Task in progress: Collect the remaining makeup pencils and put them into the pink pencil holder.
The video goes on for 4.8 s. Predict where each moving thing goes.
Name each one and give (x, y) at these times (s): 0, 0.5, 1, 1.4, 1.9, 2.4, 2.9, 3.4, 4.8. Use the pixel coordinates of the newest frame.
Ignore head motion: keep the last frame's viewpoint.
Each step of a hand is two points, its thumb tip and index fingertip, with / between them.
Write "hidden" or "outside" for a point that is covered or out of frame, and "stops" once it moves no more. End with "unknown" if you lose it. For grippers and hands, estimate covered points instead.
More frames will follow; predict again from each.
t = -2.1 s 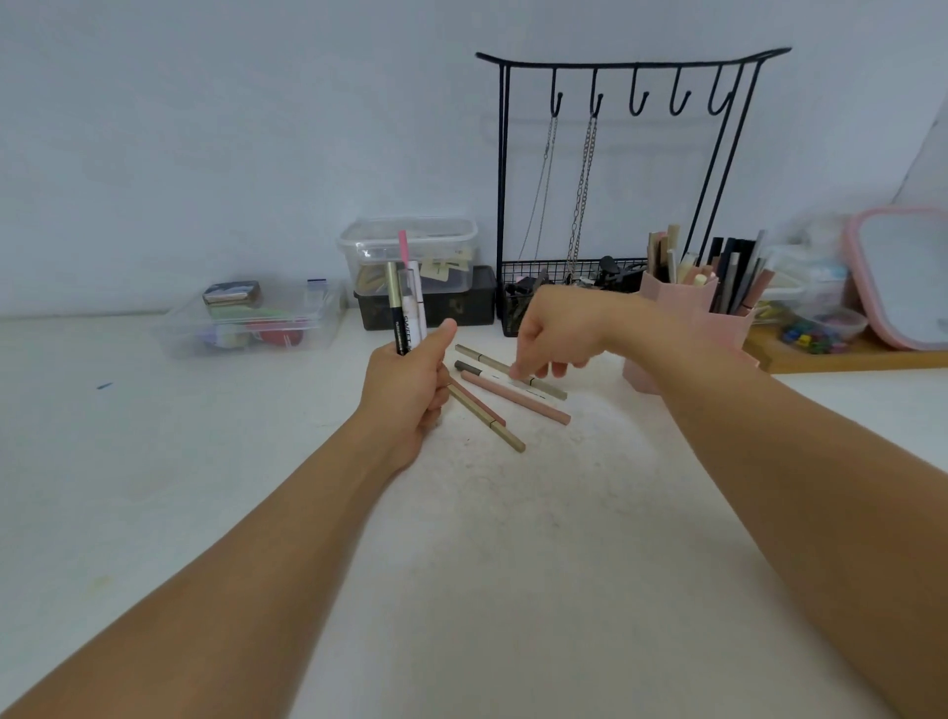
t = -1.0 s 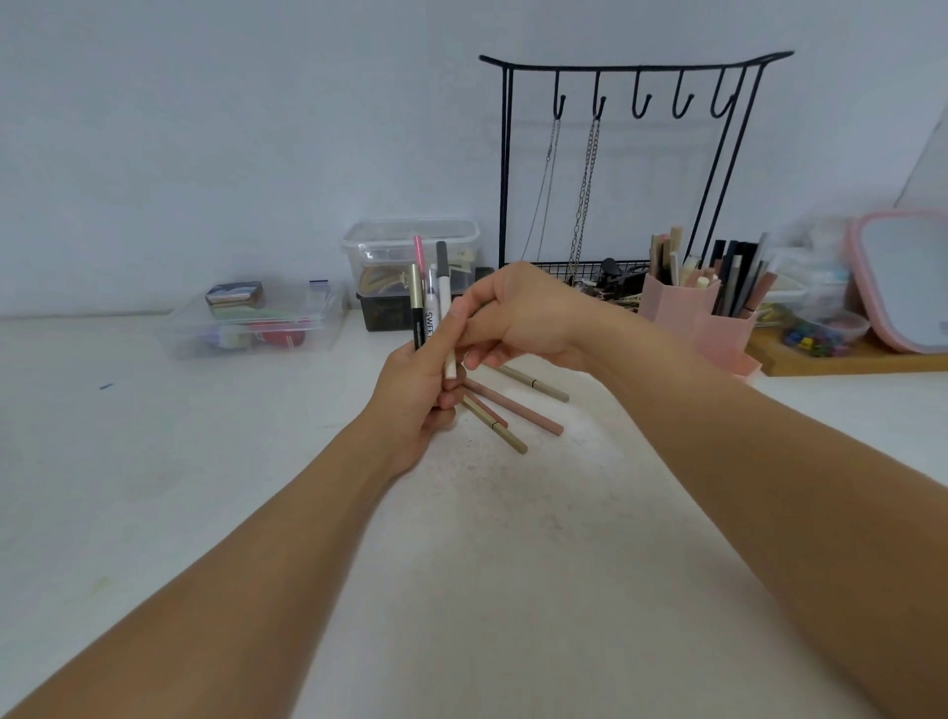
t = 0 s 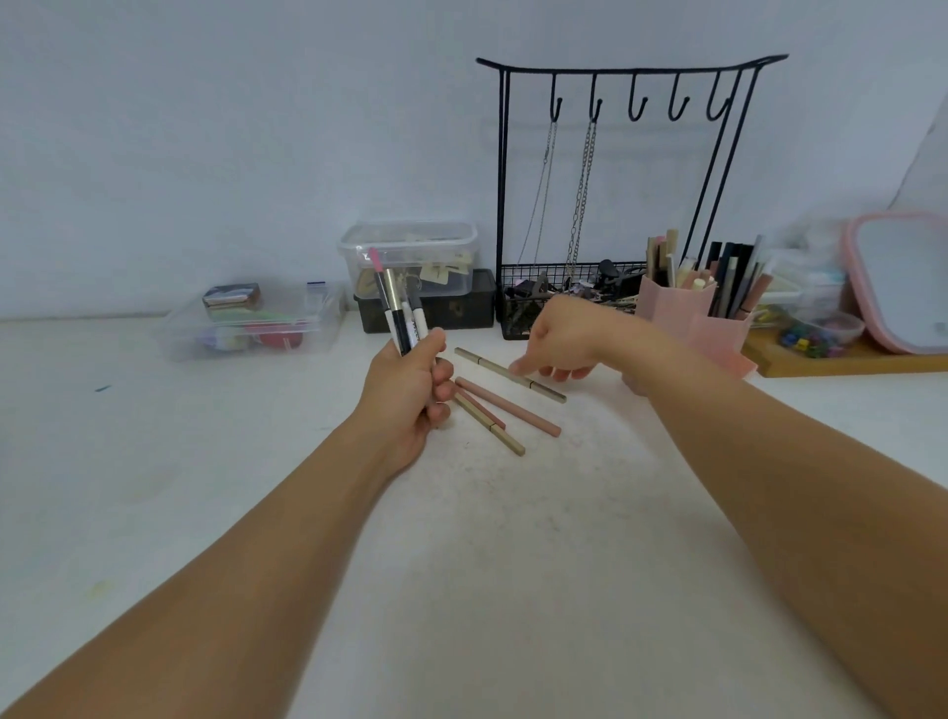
pale gold makeup pencil: (511, 375) (471, 317) (429, 338) (406, 311) (412, 327) (416, 323) (436, 322) hidden hidden
slim rose-gold makeup pencil: (471, 400) (471, 400) (471, 400) (471, 400) (467, 400) (438, 309) (418, 323) (408, 304) (420, 303)
dark gold makeup pencil: (483, 418) (483, 418) (483, 418) (483, 418) (483, 418) (483, 418) (483, 418) (491, 411) (431, 304)
left hand: (445, 333)/(437, 345) (450, 321)/(441, 356) (452, 320)/(470, 353) (430, 316)/(425, 344) (438, 325)/(435, 343) (402, 288)/(440, 344) (447, 325)/(470, 353) (449, 318)/(423, 348) (465, 318)/(450, 354)
right hand: (512, 369)/(538, 372) (477, 343)/(483, 355) (438, 365)/(453, 374) (465, 376)/(488, 385) (484, 415)/(498, 414) (447, 351)/(457, 363) (433, 376)/(447, 380) (481, 412)/(507, 411) (454, 338)/(451, 346)

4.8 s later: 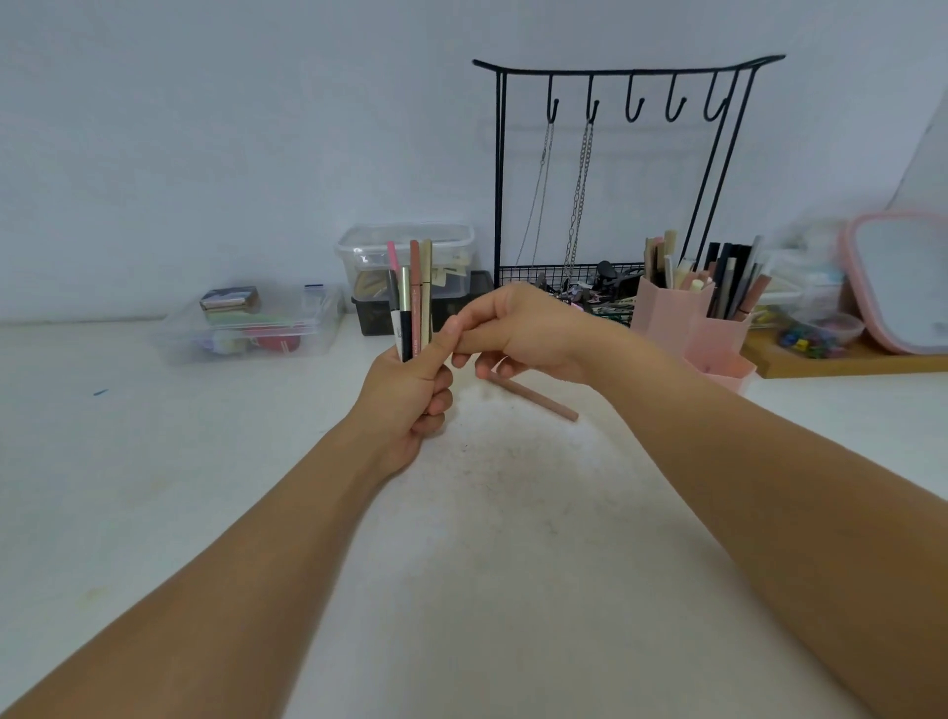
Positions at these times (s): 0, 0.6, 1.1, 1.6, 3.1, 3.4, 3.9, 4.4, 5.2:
bunch of makeup pencils: (410, 322) (403, 326) (410, 323) (429, 328) (682, 354) (613, 372) (637, 305) (582, 322) (580, 349)
dusty pink makeup pencil: (529, 394) (513, 405) (483, 338) (436, 327) hidden hidden hidden hidden hidden
pink pencil holder: (687, 340) (687, 340) (687, 340) (687, 340) (681, 343) (575, 374) (540, 381) stops
left hand: (462, 320)/(448, 356) (452, 329)/(440, 355) (460, 314)/(441, 357) (499, 372)/(471, 366) (528, 400)/(524, 395) (542, 380)/(496, 322) (528, 376)/(509, 335) (525, 387)/(504, 328) (557, 411)/(503, 321)
right hand: (451, 340)/(449, 348) (500, 405)/(523, 404) (484, 337)/(482, 341) (437, 341)/(451, 330) (684, 370)/(701, 381) (585, 384)/(597, 408) (599, 254)/(597, 289) (535, 293)/(536, 316) (587, 258)/(572, 274)

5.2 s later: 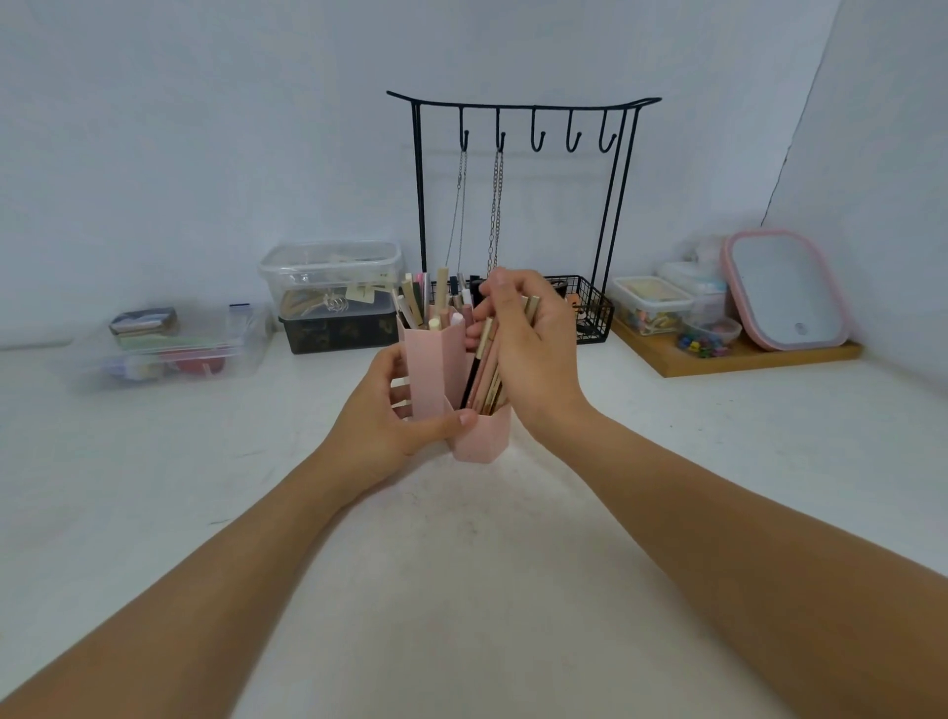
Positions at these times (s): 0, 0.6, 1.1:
pink pencil holder: (453, 391) (452, 389) (502, 347)
left hand: (474, 419)/(426, 337) (473, 436)/(416, 332) (440, 395)/(419, 354)
right hand: (494, 278)/(483, 292) (439, 417)/(480, 318) (492, 378)/(529, 319)

